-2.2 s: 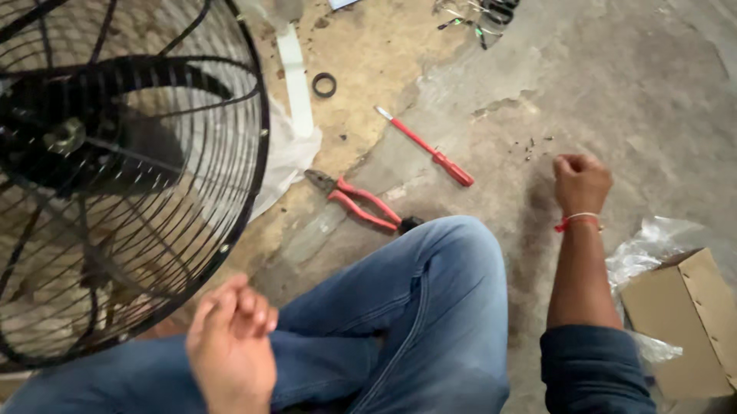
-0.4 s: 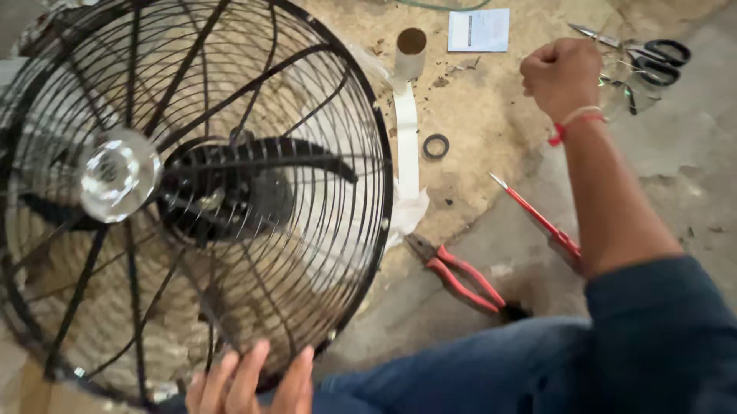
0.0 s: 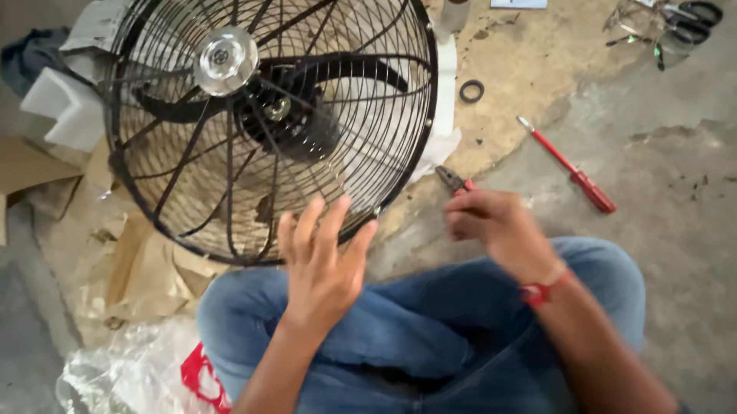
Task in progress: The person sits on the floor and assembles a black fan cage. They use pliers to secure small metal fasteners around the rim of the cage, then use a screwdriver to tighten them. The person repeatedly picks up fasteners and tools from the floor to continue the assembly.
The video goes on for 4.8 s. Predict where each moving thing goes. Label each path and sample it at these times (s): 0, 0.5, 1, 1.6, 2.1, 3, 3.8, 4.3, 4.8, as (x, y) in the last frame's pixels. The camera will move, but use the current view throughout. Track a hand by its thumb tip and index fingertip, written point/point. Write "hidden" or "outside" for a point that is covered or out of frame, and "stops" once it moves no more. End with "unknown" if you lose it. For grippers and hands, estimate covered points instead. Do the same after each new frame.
left hand: (362, 239)/(372, 225) (364, 223)/(370, 209) (363, 226)/(371, 212) stops
right hand: (455, 215)/(448, 211) (383, 211)/(380, 210) (385, 212)/(378, 210) (381, 214)/(375, 215) (386, 215)/(379, 218) (381, 217)/(373, 220) (378, 208)/(370, 221) (384, 215)/(376, 224) (383, 214)/(375, 223)

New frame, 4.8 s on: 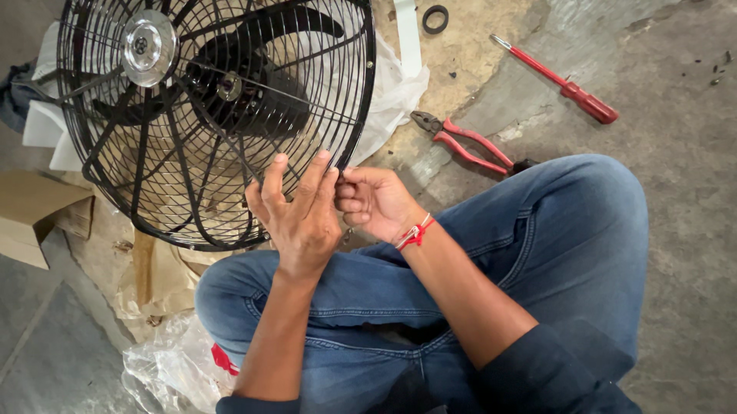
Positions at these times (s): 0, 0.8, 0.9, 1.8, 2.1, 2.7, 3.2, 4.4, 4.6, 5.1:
red-handled pliers: (459, 140) (459, 140) (459, 140) (459, 140) (459, 140) (459, 140) (459, 140) (401, 188) (389, 196) (376, 187)
left hand: (327, 185)/(331, 171) (326, 182)/(329, 168) (326, 182)/(330, 169) (316, 184)/(317, 169) (314, 184)/(315, 172) (314, 184)/(315, 168) (313, 188)/(314, 169) (312, 184)/(325, 184) (311, 183)/(324, 182) (315, 186)/(329, 188)
right hand: (349, 170)/(343, 181) (344, 167)/(349, 184) (346, 163)/(350, 186) (339, 169)/(336, 181) (341, 169)/(338, 183) (338, 167)/(335, 180) (344, 160)/(345, 177) (411, 226)/(417, 222) (401, 236)/(406, 229) (393, 224)/(407, 214)

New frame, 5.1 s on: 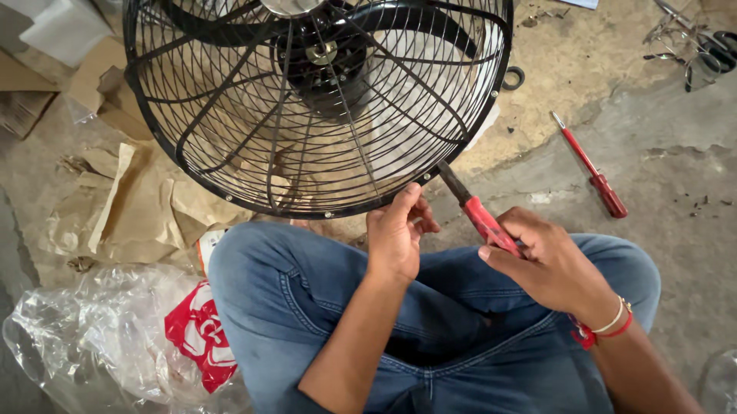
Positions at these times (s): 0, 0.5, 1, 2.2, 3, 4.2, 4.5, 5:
red-handled pliers: (479, 215) (474, 218) (474, 214) (469, 216) (473, 214) (469, 212) (463, 214) (470, 220)
left hand: (411, 189)/(418, 196) (411, 188)/(418, 195) (410, 187)/(418, 197) (415, 175)/(414, 185) (420, 185)/(427, 181) (500, 218)/(513, 211) (497, 215)/(504, 208) (494, 230)/(500, 207)
right hand: (484, 254)/(496, 250) (484, 257)/(492, 247) (470, 247)/(490, 229) (461, 264)/(480, 240) (464, 263)/(483, 241) (487, 248)/(487, 233) (488, 266)/(493, 238) (524, 267)/(528, 240)

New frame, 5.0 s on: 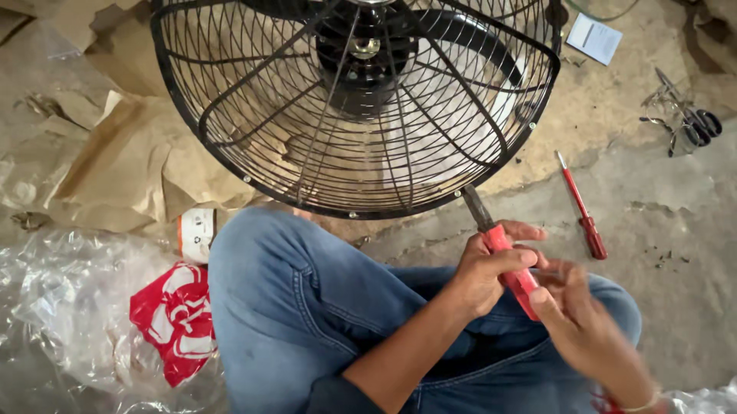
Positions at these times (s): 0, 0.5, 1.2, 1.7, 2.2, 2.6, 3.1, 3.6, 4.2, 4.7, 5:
red screwdriver: (580, 207) (580, 207) (580, 207) (586, 197) (647, 97) (555, 165) (533, 156) (530, 155) (525, 151) (515, 139) (518, 135)
left hand: (526, 258)/(529, 237) (513, 245)/(546, 225) (508, 237)/(500, 255) (507, 235)/(500, 252) (502, 241)/(493, 260) (499, 240)/(490, 258) (499, 240)/(490, 258) (500, 242)/(493, 261) (500, 242)/(490, 262) (501, 241)/(491, 260) (501, 239)/(494, 255)
right hand: (538, 295)/(539, 270) (540, 283)/(524, 287) (554, 286)/(545, 290) (595, 240)/(603, 234) (634, 218)/(633, 202) (579, 197)/(581, 175) (563, 185)/(569, 162) (558, 172)/(568, 150) (553, 158)/(567, 134) (552, 131)/(572, 106) (571, 120)/(597, 96)

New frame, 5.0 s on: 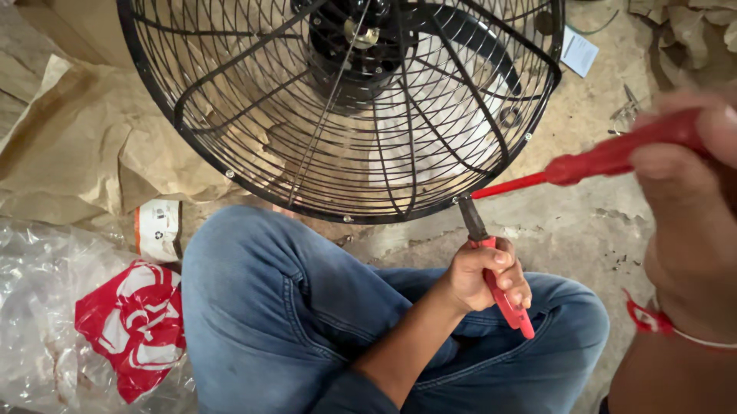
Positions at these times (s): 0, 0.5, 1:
red screwdriver: (567, 169) (581, 162) (575, 154)
right hand: (632, 163)/(654, 140) (655, 149)/(707, 129) (674, 140)/(706, 115)

